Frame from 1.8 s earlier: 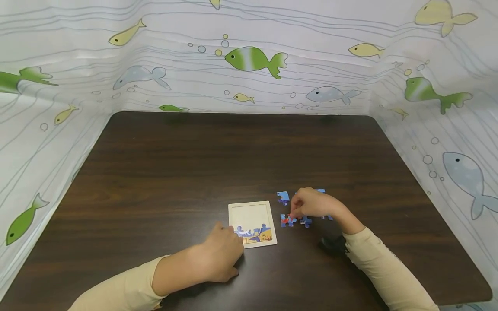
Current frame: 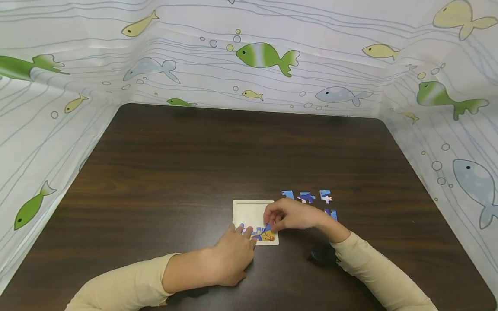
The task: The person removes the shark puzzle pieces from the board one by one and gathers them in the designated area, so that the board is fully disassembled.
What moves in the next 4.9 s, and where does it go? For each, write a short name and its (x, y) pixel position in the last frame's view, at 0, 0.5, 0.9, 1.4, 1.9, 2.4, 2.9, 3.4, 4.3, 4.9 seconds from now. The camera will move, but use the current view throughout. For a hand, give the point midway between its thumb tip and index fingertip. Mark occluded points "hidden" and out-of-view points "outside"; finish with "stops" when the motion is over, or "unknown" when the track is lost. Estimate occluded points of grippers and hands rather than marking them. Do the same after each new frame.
yellow and blue corner puzzle piece: (268, 233) (276, 231) (316, 230) (339, 235) (339, 236) stops
blue, white and yellow edge puzzle piece: (258, 234) (258, 234) (258, 234) (258, 234) (258, 234) (258, 234) (258, 234) (256, 233) (265, 233) (304, 230)
left hand: (246, 262) (247, 262) (248, 258) (246, 256) (240, 259) (239, 263) stops
right hand: (265, 229) (276, 226) (314, 227) (340, 232) (339, 233) (325, 221) (262, 227) (257, 228) (265, 229) (302, 225)

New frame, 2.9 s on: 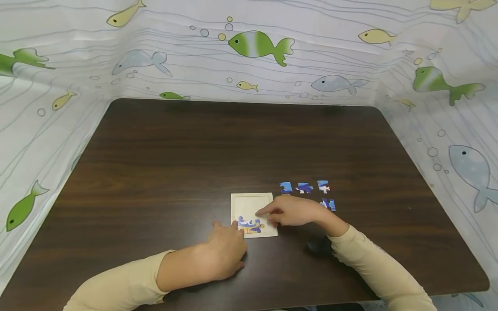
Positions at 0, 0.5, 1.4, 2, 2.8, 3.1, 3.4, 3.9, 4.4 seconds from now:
blue, white and yellow edge puzzle piece: (254, 226) (254, 226) (263, 226) (302, 221) (315, 234) (315, 235) (315, 235) hidden hidden
right hand: (259, 220) (255, 221) (263, 222) (300, 217) (318, 229) (317, 225) (296, 222) (245, 225) (239, 227)

